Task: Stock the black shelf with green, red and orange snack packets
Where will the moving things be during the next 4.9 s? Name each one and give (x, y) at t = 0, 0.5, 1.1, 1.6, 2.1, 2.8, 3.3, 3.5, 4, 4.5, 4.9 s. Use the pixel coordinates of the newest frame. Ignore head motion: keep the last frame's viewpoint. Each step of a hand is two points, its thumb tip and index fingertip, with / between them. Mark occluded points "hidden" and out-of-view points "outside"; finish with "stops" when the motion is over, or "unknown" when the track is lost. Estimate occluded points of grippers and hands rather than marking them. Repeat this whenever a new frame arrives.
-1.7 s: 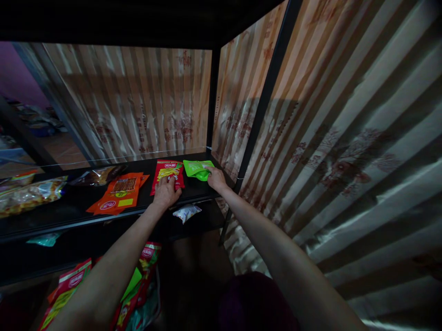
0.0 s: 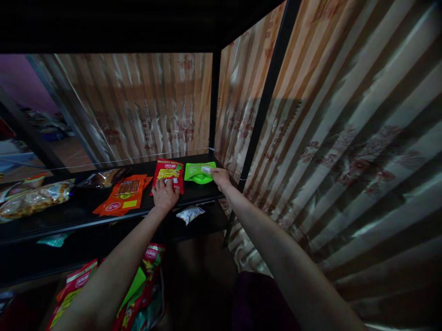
green snack pouch: (200, 172) (199, 171) (199, 167) (198, 167) (196, 166) (196, 167) (198, 168) (199, 169) (194, 168) (195, 167) (210, 161)
left hand: (177, 188)/(171, 181) (185, 185)/(184, 184) (191, 178)/(188, 174) (188, 180)/(183, 174) (188, 177)/(184, 174) (185, 179)/(183, 175) (188, 181)/(186, 174) (189, 182)/(186, 174) (187, 180)/(183, 175) (196, 179)/(192, 172) (208, 179)/(210, 174)
right hand: (212, 173)/(210, 171) (214, 174)/(212, 167) (215, 172)/(219, 163) (213, 172)/(212, 167) (212, 171)/(212, 167) (213, 176)/(212, 173) (215, 176)/(214, 173) (216, 178)/(216, 174) (209, 181)/(210, 172) (192, 194)/(201, 170) (208, 178)/(215, 166)

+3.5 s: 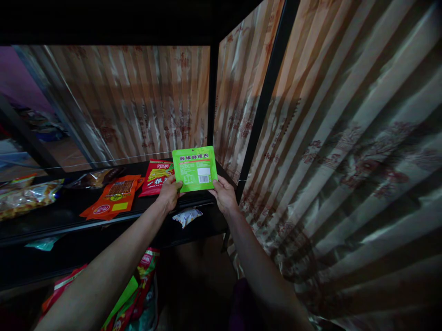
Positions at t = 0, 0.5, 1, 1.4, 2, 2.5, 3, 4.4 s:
green snack pouch: (195, 169) (190, 168) (190, 167) (206, 160) (199, 168) (195, 168) (196, 168) (197, 173)
left hand: (183, 182)/(181, 174) (181, 181)/(177, 175) (191, 180)/(187, 172) (203, 179)/(206, 174) (190, 180)/(190, 177) (187, 184)/(185, 179) (183, 174)/(183, 173) (189, 174)/(187, 170)
right hand: (212, 179)/(212, 175) (205, 182)/(206, 172) (186, 196)/(197, 170) (204, 179)/(212, 165) (211, 176)/(208, 175) (211, 178)/(212, 177) (213, 178)/(213, 176) (212, 182)/(216, 174)

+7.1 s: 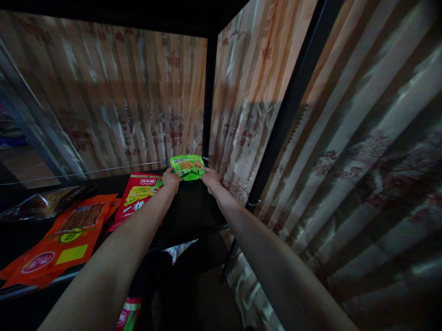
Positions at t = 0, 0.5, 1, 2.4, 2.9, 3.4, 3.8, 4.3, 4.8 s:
right hand: (202, 177)/(200, 169) (202, 178)/(200, 168) (198, 186)/(195, 177) outside outside outside outside outside outside

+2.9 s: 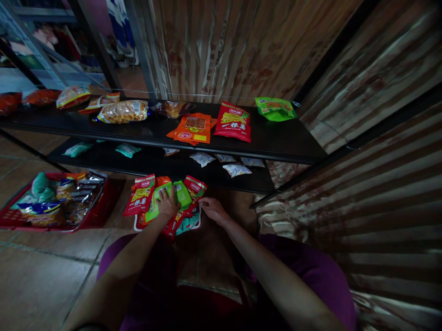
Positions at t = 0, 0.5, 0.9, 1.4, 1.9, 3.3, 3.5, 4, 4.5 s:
green snack pouch: (158, 201) (165, 203) (181, 201) (229, 198) (260, 206) (302, 258) (290, 244) (275, 190) (298, 172)
left hand: (178, 204)/(171, 188) (181, 214)/(179, 209) (173, 201)/(173, 197) (203, 192)/(198, 192) (217, 208)/(213, 206) (241, 231)/(236, 220) (241, 226)/(235, 217) (234, 192)/(232, 190) (251, 177)/(251, 176)
right hand: (201, 204)/(196, 203) (202, 210)/(197, 209) (212, 213)/(206, 214) (241, 192)/(235, 196) (258, 192)/(253, 187) (274, 204)/(270, 202) (270, 193)/(262, 186) (283, 194)/(266, 185) (301, 178)/(281, 178)

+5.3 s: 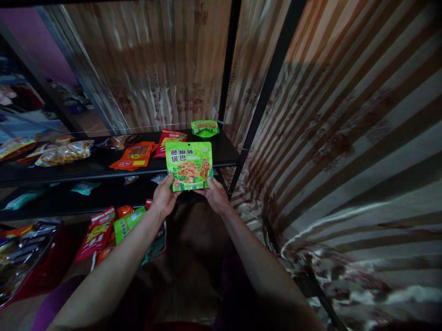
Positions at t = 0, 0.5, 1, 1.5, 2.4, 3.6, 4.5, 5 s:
green snack pouch: (189, 165) (193, 162) (193, 166) (192, 166) (199, 162) (171, 185) (180, 177) (181, 175)
left hand: (173, 173)/(176, 173) (181, 181)/(182, 180) (184, 179)/(182, 179) (178, 176)/(177, 177) (207, 188)/(193, 169) (165, 196)/(168, 187) (168, 183)/(172, 180) (168, 183)/(175, 179)
right hand: (208, 176)/(201, 174) (210, 173)/(204, 171) (211, 176)/(204, 174) (210, 176)/(204, 174) (213, 181)/(206, 173) (199, 185)/(192, 182) (201, 187)/(197, 180) (203, 185)/(198, 178)

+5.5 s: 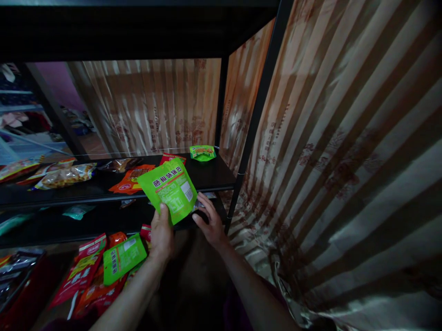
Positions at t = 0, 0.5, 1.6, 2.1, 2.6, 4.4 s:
green snack pouch: (169, 190) (191, 190) (191, 190) (200, 187) (201, 179) (206, 159)
left hand: (164, 202)/(169, 195) (195, 215)/(190, 198) (178, 201)/(179, 203) (185, 194)/(188, 198) (188, 184)/(190, 189) (196, 164)/(197, 163)
right hand: (195, 216)/(198, 197) (190, 229)/(197, 196) (212, 198)/(202, 195) (216, 203)/(213, 200) (217, 190)/(214, 188) unknown

